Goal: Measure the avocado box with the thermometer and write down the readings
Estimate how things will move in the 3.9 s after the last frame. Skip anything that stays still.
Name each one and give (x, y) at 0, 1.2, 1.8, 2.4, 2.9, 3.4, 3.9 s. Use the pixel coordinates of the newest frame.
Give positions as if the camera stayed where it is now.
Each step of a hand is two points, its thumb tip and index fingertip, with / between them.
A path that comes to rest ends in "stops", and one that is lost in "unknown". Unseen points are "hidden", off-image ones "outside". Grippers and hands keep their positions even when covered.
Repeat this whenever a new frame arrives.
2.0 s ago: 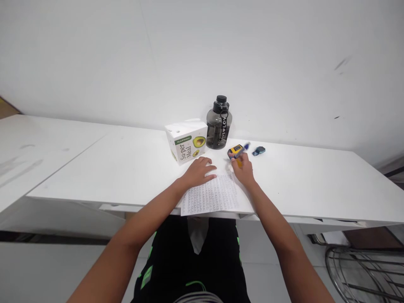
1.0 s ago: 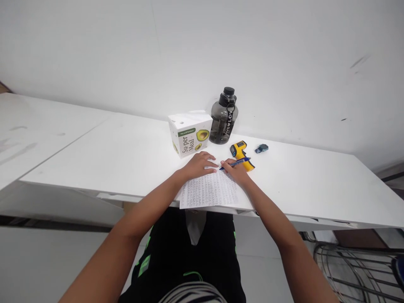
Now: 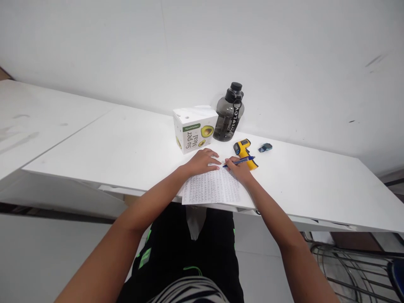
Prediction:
blue ballpoint pen: (239, 162) (239, 162) (238, 162) (239, 160) (241, 161) (238, 166) (221, 159)
left hand: (219, 169)/(221, 165) (219, 168)/(221, 165) (219, 169)/(221, 166) (219, 169)/(221, 165) (219, 169)/(221, 165) (219, 167)/(220, 164) (199, 141)/(196, 146)
right hand: (225, 159)/(228, 169) (226, 159)/(229, 169) (226, 159)/(229, 169) (227, 157)/(229, 167) (228, 155)/(226, 163) (225, 160)/(224, 157) (230, 159)/(229, 152)

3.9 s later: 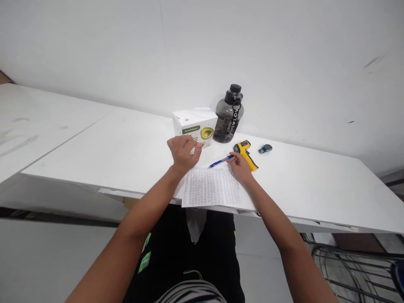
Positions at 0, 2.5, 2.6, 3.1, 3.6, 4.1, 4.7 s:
white avocado Super Meal box: (195, 129) (194, 130) (193, 130) (200, 133) (203, 135) (206, 136) (207, 137)
yellow infrared thermometer: (244, 152) (225, 151) (222, 155) (220, 159) stops
blue ballpoint pen: (221, 161) (213, 160) stops
left hand: (199, 143)/(195, 148) (195, 135)/(177, 126) (195, 135)/(177, 128) (197, 139)/(184, 129) (199, 141)/(185, 128) (202, 143)/(187, 130) (202, 143)/(188, 130)
right hand: (230, 161)/(229, 154) (223, 164)/(229, 148) (222, 167)/(227, 151) (222, 173)/(221, 157) stops

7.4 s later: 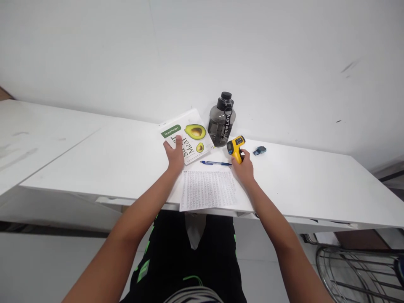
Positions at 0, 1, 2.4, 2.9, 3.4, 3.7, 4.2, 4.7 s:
white avocado Super Meal box: (187, 137) (187, 138) (183, 136) (192, 139) (194, 140) stops
blue ballpoint pen: (216, 163) (216, 163) (231, 148) (237, 170) (234, 169) stops
left hand: (176, 136)/(173, 137) (180, 135)/(173, 138) (178, 135)/(170, 137) (190, 140)/(176, 136) (193, 143)/(170, 132) (213, 166)/(210, 160) (212, 169)/(214, 168) (212, 169)/(213, 171)
right hand: (233, 157)/(240, 150) (234, 159)/(238, 153) (233, 158)/(232, 159) (226, 160)/(224, 164) (221, 162)/(223, 172) stops

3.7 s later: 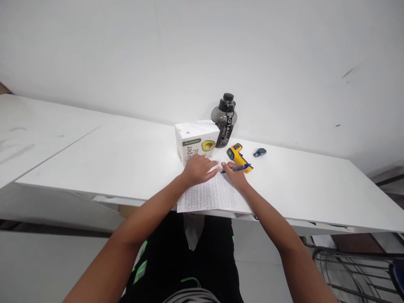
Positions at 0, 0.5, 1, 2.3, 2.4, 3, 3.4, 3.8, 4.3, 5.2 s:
blue ballpoint pen: (235, 169) (235, 168) (235, 168) (235, 167) (235, 168) (236, 167) (235, 168) (230, 170) (215, 160) (218, 162)
left hand: (214, 167)/(211, 161) (213, 170)/(215, 168) (213, 170)/(214, 171) (213, 170)/(214, 172) (213, 170)/(214, 172) (213, 170)/(214, 172) (213, 170)/(214, 171) (201, 152)/(192, 142) (198, 147)/(174, 127) (196, 146)/(181, 136)
right hand: (222, 163)/(228, 173) (222, 164)/(224, 173) (222, 164)/(225, 173) (223, 163)/(228, 172) (223, 164)/(227, 173) (225, 162)/(225, 171) (224, 161)/(223, 168) (224, 163)/(224, 159) (227, 163)/(227, 156) (236, 162)/(244, 157)

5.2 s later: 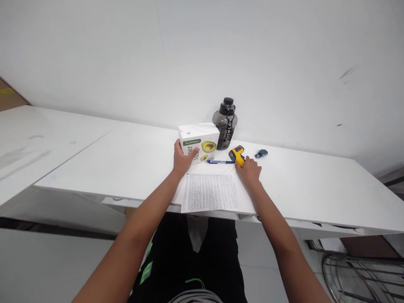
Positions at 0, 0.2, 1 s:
yellow infrared thermometer: (238, 156) (238, 156) (228, 156)
left hand: (198, 148)/(184, 139) (197, 147)/(183, 140) (188, 141)/(182, 139)
right hand: (237, 163)/(245, 158) (236, 163)/(245, 156) (229, 168)/(229, 157)

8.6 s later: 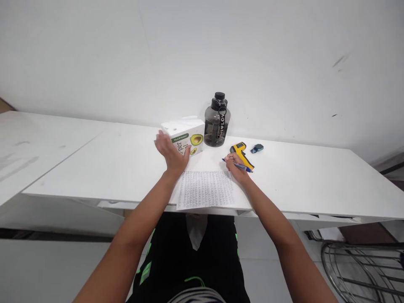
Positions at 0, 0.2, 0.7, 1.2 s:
left hand: (195, 148)/(169, 129) (212, 167)/(214, 159) (216, 179)/(216, 170) (216, 179)/(216, 171)
right hand: (225, 157)/(227, 160) (225, 158)/(223, 165) (222, 161)/(227, 170) (221, 162)/(226, 170)

